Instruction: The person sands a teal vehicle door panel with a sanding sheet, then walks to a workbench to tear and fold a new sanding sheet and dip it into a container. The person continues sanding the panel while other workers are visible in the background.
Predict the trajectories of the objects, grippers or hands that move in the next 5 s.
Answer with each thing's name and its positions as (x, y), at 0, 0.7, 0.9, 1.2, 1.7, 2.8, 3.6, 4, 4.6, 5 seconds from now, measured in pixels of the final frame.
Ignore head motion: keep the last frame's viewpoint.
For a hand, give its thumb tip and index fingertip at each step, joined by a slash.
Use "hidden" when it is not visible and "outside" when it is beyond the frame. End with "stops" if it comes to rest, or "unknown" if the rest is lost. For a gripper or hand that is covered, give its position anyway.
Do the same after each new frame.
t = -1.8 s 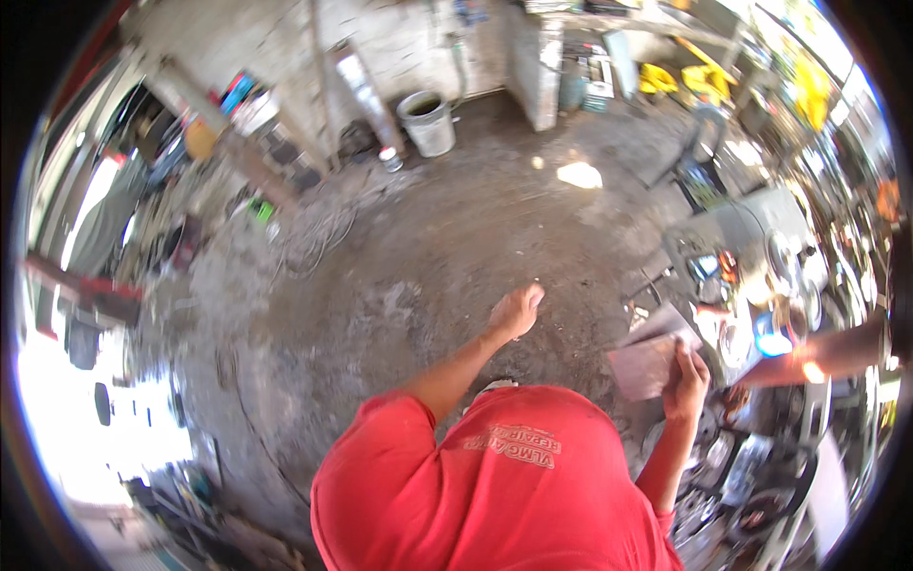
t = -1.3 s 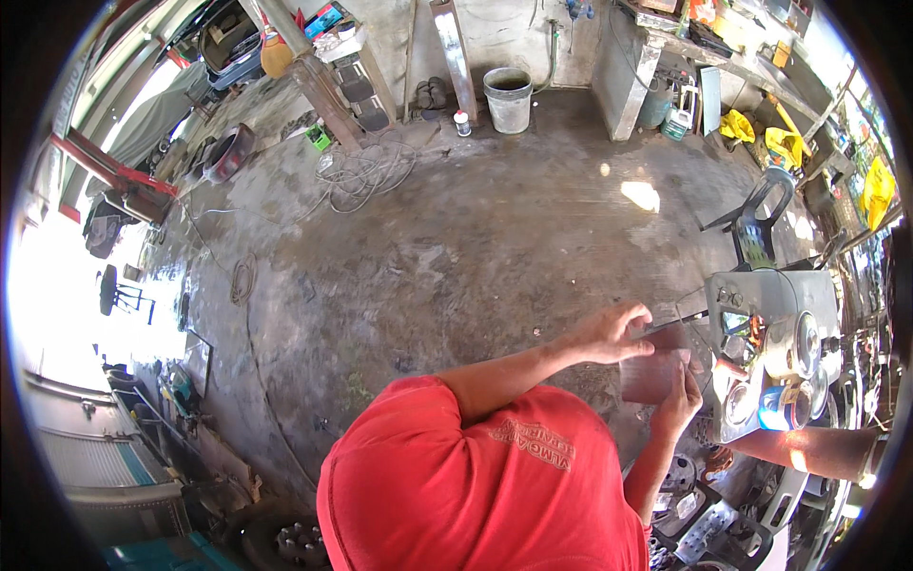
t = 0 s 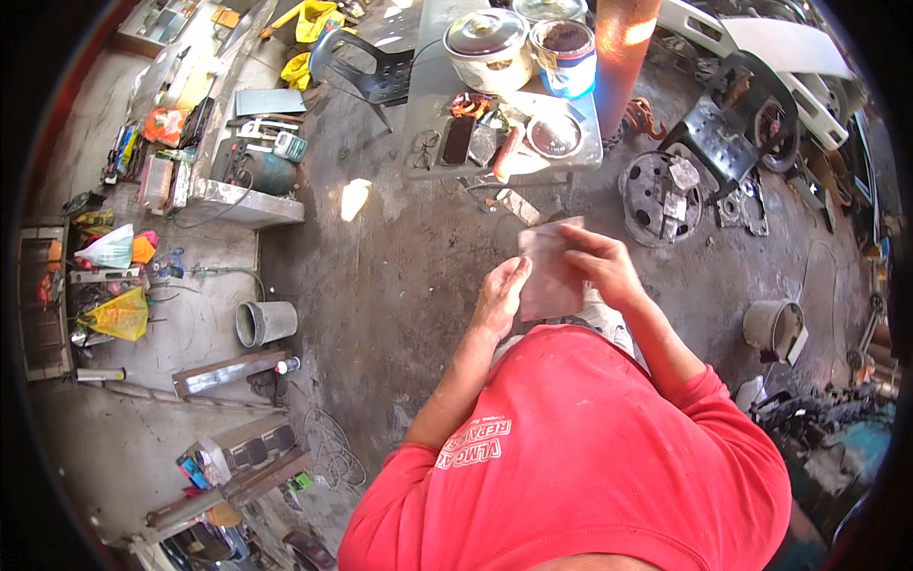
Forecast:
thin metal putty spreader: (551, 266) hidden hidden hidden (497, 204) hidden hidden hidden hidden hidden
thin metal putty spreader: (552, 271) hidden hidden hidden (499, 204) hidden hidden hidden hidden (219, 394)
left hand: (524, 262)/(536, 259) (470, 161)/(444, 154) (471, 160)/(443, 152) (466, 160)/(441, 154) (422, 305)/(423, 310) (350, 432)/(355, 431) (233, 459)/(235, 457) (244, 458)/(248, 460) (248, 458)/(250, 461) (241, 461)/(243, 461)
right hand: (570, 257)/(562, 230) (619, 169)/(600, 179) (541, 161)/(533, 160) (481, 140)/(476, 149) (458, 206)/(466, 222) (293, 312)/(299, 311) (238, 360)/(245, 357) (217, 379)/(224, 378) (220, 384)/(225, 383) (220, 391)/(226, 389)

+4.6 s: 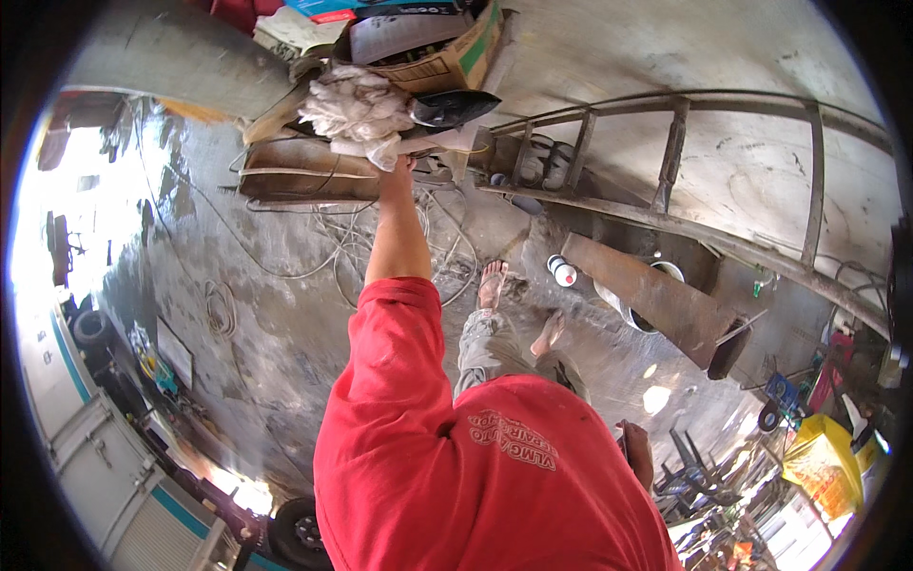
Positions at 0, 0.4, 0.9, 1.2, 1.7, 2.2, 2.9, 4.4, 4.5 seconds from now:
thin metal putty spreader: hidden hidden (584, 473) (585, 470) (564, 506) (546, 562) outside outside outside
thin metal putty spreader: hidden (609, 459) (584, 473) (585, 470) (562, 508) (544, 563) outside outside outside
left hand: (402, 150)/(390, 146) (393, 137)/(394, 141) (385, 134)/(390, 139) (423, 199)/(422, 210) (561, 494)/(558, 490) (553, 556)/(555, 556) outside outside outside
right hand: (625, 423)/(617, 429) (614, 431)/(608, 437) (593, 446)/(585, 454) (605, 443)/(591, 449) (574, 517)/(571, 509) (546, 570)/(546, 565) outside outside outside

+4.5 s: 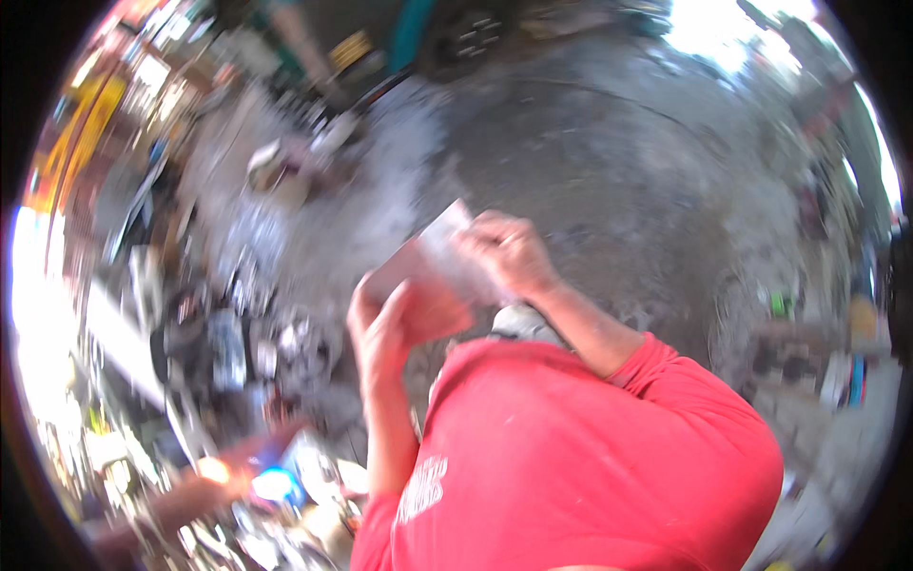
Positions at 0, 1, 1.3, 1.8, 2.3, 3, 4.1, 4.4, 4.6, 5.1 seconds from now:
thin metal putty spreader: (417, 294) (376, 277) (367, 265) (357, 266) (358, 281) (390, 252) (363, 273) (364, 273) (360, 274) (376, 281)
thin metal putty spreader: (459, 254) (442, 284) (429, 249) (433, 266) (445, 290) (458, 296) (431, 257) (436, 262) (436, 271) (439, 251)
left hand: (391, 285)/(383, 272) (364, 260)/(354, 236) (354, 251)/(338, 234) (346, 260)/(327, 237) (343, 273)/(337, 237) (382, 257)/(400, 223) (350, 262)/(337, 250) (352, 263)/(339, 247) (347, 264)/(336, 245) (370, 267)/(365, 245)
right hand: (454, 247)/(454, 249) (405, 244)/(405, 257) (389, 223)/(393, 232) (388, 233)/(383, 236) (397, 254)/(392, 257) (424, 263)/(416, 261) (385, 223)/(370, 216) (390, 229)/(371, 230) (389, 239)/(371, 247) (396, 216)/(384, 223)

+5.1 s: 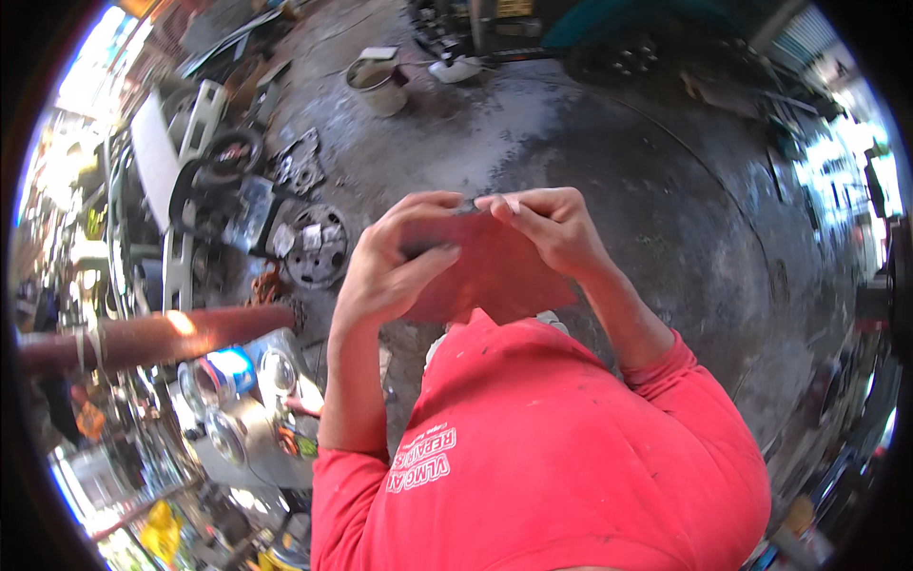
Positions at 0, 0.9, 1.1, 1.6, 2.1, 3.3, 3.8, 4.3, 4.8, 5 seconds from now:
thin metal putty spreader: (454, 268) (417, 262) (482, 270) (382, 179) (387, 165) (427, 175) (429, 161) (481, 294) (393, 189) (403, 192)
thin metal putty spreader: (525, 268) (450, 216) (423, 183) (409, 150) (459, 191) (479, 272) (506, 188) (489, 232) (496, 225) (512, 209)
left hand: (455, 251)/(461, 225) (416, 253)/(410, 233) (466, 283)/(454, 251) (416, 203)/(401, 177) (398, 177)/(404, 185) (418, 161)/(408, 152) (437, 179)/(429, 141) (500, 267)/(500, 238) (365, 195)/(399, 158) (426, 215)/(378, 155)
right hand: (504, 211)/(486, 209) (448, 184)/(414, 155) (467, 133)/(395, 130) (441, 148)/(385, 129) (453, 178)/(452, 142) (502, 222)/(474, 233) (514, 179)/(509, 162) (487, 241)/(477, 225) (496, 225)/(488, 214) (518, 202)/(516, 189)

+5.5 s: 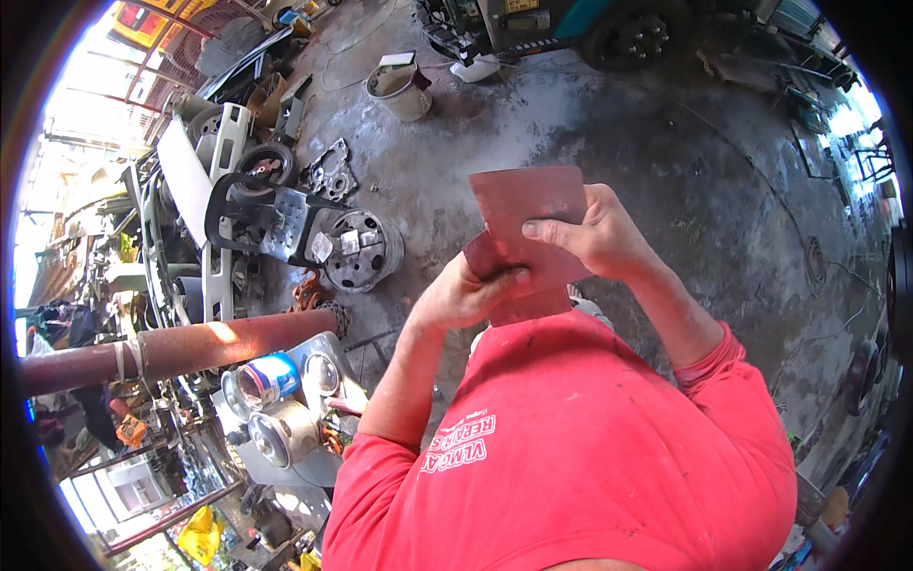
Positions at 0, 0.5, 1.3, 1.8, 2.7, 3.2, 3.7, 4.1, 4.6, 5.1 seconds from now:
thin metal putty spreader: (514, 285) (497, 253) (359, 361) (381, 440) hidden hidden hidden (249, 390) (247, 388) (186, 388)
thin metal putty spreader: (534, 226) (553, 218) (471, 329) (453, 304) (277, 332) (274, 345) (272, 358) (271, 368) (260, 301) (208, 337)
left hand: (524, 273)/(533, 233) (490, 266)/(498, 238) (341, 377)/(346, 359) (383, 444)/(380, 439) (251, 388)/(253, 389) (290, 382)/(296, 383) (269, 385)/(271, 383) (246, 400)/(246, 399) (243, 396)/(243, 389) (192, 398)/(181, 391)
right hand: (528, 228)/(517, 215) (556, 207)/(542, 206) (473, 318)/(469, 325) (449, 300)/(457, 304) (282, 332)/(277, 337) (282, 387)/(284, 384) (288, 383)/(289, 381) (263, 358)/(274, 355) (256, 298)/(261, 300) (194, 319)/(202, 333)

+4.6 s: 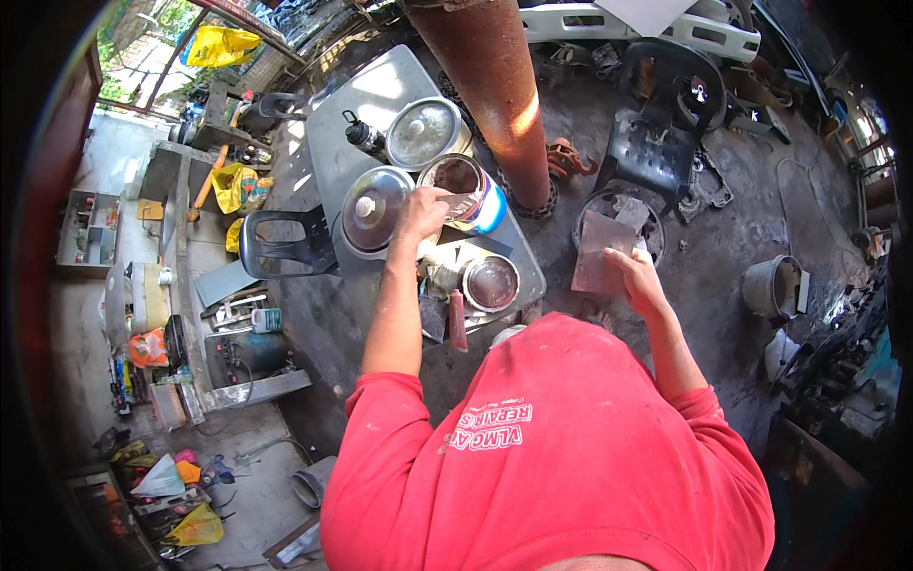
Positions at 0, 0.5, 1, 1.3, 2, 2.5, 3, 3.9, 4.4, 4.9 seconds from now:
thin metal putty spreader: (456, 206) (439, 163) (547, 180) (493, 205) (589, 174) (646, 213) (773, 292) (808, 367) (804, 347) (817, 353)
thin metal putty spreader: (603, 254) (554, 193) (576, 167) (590, 189) (608, 230) (643, 269) (743, 335) (772, 390) (771, 373) (779, 378)
red hardener tube: (456, 320) (456, 320) hidden hidden hidden (473, 285) (620, 304) (728, 287) (709, 277) (725, 273)
left hand: (442, 203)/(450, 193) (422, 187)/(427, 151) (525, 228)/(547, 210) (478, 225)/(488, 200) (467, 299)/(457, 296) (458, 278)/(448, 273) (593, 301)/(609, 314) (702, 302)/(718, 295) (682, 305)/(704, 279) (710, 280)/(723, 260)
right hand: (609, 248)/(604, 254) (587, 165)/(556, 167) (583, 163)/(551, 154) (604, 186)/(579, 169) (623, 216)/(604, 212) (660, 263)/(648, 256) (755, 333)/(746, 314) (781, 399)/(783, 375) (779, 381)/(779, 357) (789, 389)/(789, 369)

